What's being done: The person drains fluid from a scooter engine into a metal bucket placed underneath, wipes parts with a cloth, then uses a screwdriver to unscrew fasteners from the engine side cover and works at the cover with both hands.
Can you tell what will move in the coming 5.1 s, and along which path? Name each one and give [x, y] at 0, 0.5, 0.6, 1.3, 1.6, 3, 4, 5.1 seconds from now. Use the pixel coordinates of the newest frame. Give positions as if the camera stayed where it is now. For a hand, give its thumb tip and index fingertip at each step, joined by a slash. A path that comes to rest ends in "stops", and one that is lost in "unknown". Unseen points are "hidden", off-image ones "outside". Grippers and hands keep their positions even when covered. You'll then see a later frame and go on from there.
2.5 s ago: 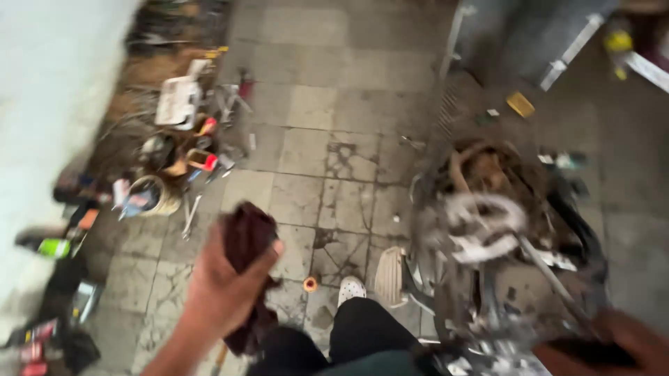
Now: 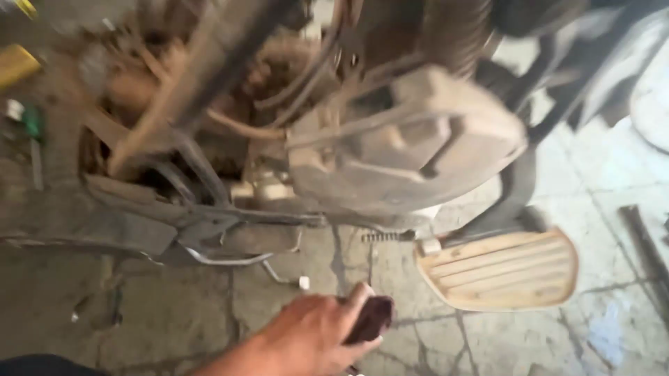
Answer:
maroon cloth: [368, 320] [355, 334] [353, 340] [349, 315] [328, 301] [367, 350] stops
green-handled screwdriver with yellow shaft: hidden hidden hidden [397, 344] [398, 293] [573, 307] [524, 277] outside
left hand: [374, 352]/[368, 297] [373, 360]/[355, 309] [371, 364]/[354, 316] [364, 340]/[341, 312] [350, 304]/[336, 281] [574, 177]/[544, 166] [536, 183]/[517, 199] outside/[631, 256]
right hand: outside/[354, 375] [398, 321]/[369, 336] [384, 330]/[365, 333] [412, 310]/[406, 313] [430, 277]/[430, 276] outside/[575, 301] [555, 315]/[527, 261] outside/[661, 328]

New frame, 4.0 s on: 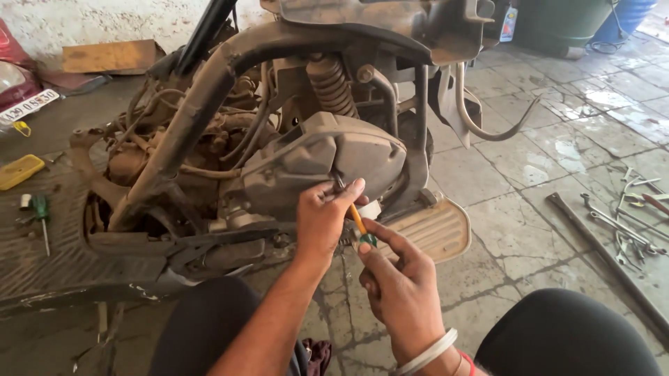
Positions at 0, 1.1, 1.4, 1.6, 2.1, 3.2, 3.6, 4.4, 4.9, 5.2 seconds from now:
green-handled screwdriver with yellow shaft: [364, 236] [441, 238] [444, 242] [447, 241] [439, 252] [441, 261] [462, 205] [437, 203] stops
left hand: [358, 182]/[360, 195] [409, 193]/[404, 207] [415, 231]/[412, 223] [413, 225]/[407, 220] [414, 235]/[405, 229] [436, 244]/[420, 248] [432, 161]/[432, 181] [417, 159]/[419, 170] stops
right hand: [365, 245]/[362, 226] [453, 249]/[441, 246] [460, 236]/[455, 240] [460, 245]/[460, 247] [448, 250]/[456, 248] [430, 273]/[440, 268] [466, 215]/[463, 209] [440, 204]/[432, 206] [447, 200]/[433, 210] [448, 201]/[428, 206]

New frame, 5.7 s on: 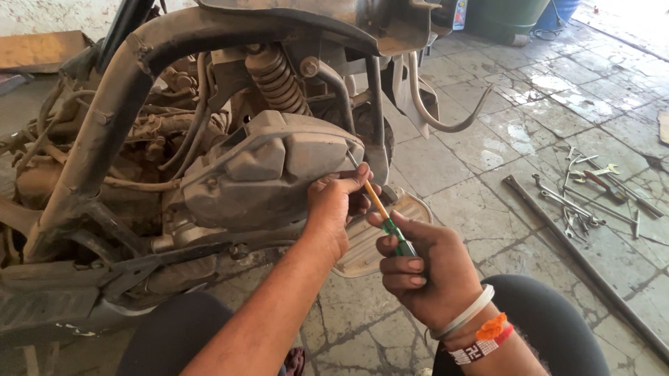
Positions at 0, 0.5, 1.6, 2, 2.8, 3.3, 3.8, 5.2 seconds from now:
right hand: [399, 215]/[375, 219] [382, 221]/[387, 204] [376, 214]/[386, 204] [385, 224]/[383, 218] [387, 230]/[360, 233] [379, 229]/[376, 225] [386, 224]/[378, 230] [397, 217]/[372, 235]

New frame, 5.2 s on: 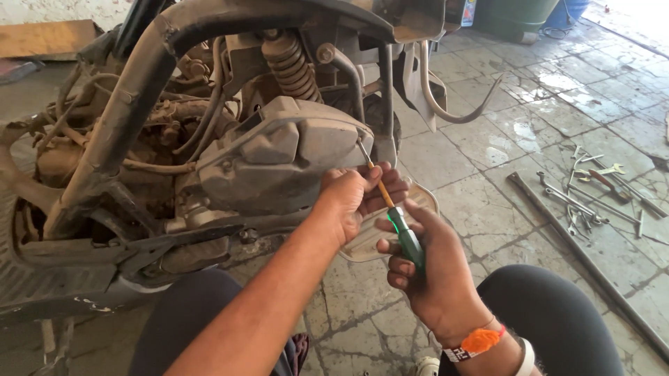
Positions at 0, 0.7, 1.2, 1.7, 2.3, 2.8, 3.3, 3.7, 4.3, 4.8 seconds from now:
green-handled screwdriver with yellow shaft: [394, 211] [395, 213] [394, 216] [401, 215] [425, 216] [460, 230] [392, 259] [261, 261] [236, 238] [230, 239]
left hand: [378, 165]/[387, 170] [383, 161]/[383, 166] [386, 161]/[382, 172] [365, 143]/[371, 152] [359, 147]/[374, 156] [350, 349]/[331, 340] [321, 252]/[309, 263] [210, 197]/[232, 212] [224, 180]/[224, 182] [221, 178]/[220, 180]
right hand: [409, 208]/[383, 225] [394, 217]/[398, 211] [392, 216]/[400, 214] [394, 216]/[392, 219] [424, 221]/[421, 219] [461, 236]/[458, 235] [392, 270]/[391, 259] [260, 274]/[256, 259] [231, 246]/[219, 251] [233, 238]/[209, 250]

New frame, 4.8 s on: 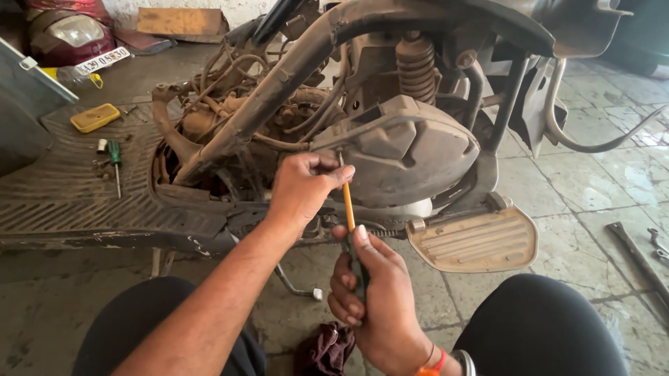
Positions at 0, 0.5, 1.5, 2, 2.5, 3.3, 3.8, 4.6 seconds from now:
green-handled screwdriver with yellow shaft: [351, 230] [349, 218] [347, 220] [348, 207] [343, 213] [347, 220] [356, 232] [359, 232]
left hand: [350, 171]/[345, 173] [357, 171]/[348, 184] [375, 200]/[363, 251] [359, 201]/[370, 236] [369, 205]/[329, 199] [345, 220]/[372, 218] [352, 168]/[357, 177] [347, 170]/[361, 173]
right hand: [363, 230]/[337, 236] [348, 218]/[326, 216] [356, 233]/[342, 257] [346, 234]/[333, 255] [360, 224]/[345, 221] [367, 225]/[341, 226] [377, 251]/[347, 228] [375, 247]/[346, 233]

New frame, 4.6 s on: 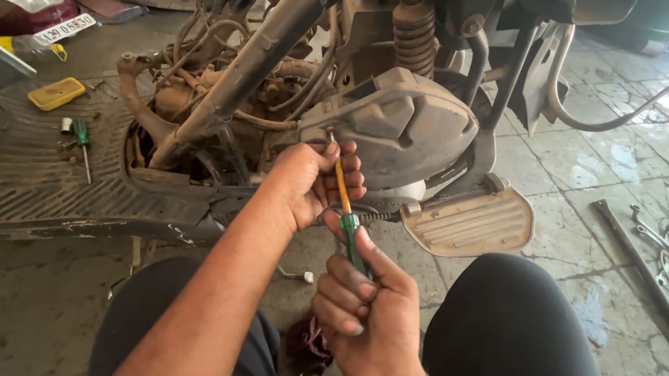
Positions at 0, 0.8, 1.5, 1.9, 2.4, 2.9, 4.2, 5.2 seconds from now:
left hand: [335, 148]/[350, 151] [328, 143]/[350, 151] [327, 140]/[348, 149] [337, 138]/[354, 153] [355, 156]/[351, 168] [349, 152]/[352, 163] [339, 148]/[351, 157] [340, 148]/[345, 155]
right hand: [366, 235]/[333, 219] [330, 246]/[340, 224] [324, 243]/[330, 228] [338, 237]/[317, 240] [340, 239]/[331, 229] [363, 236]/[324, 224] [328, 239]/[330, 221] [339, 236]/[334, 235]

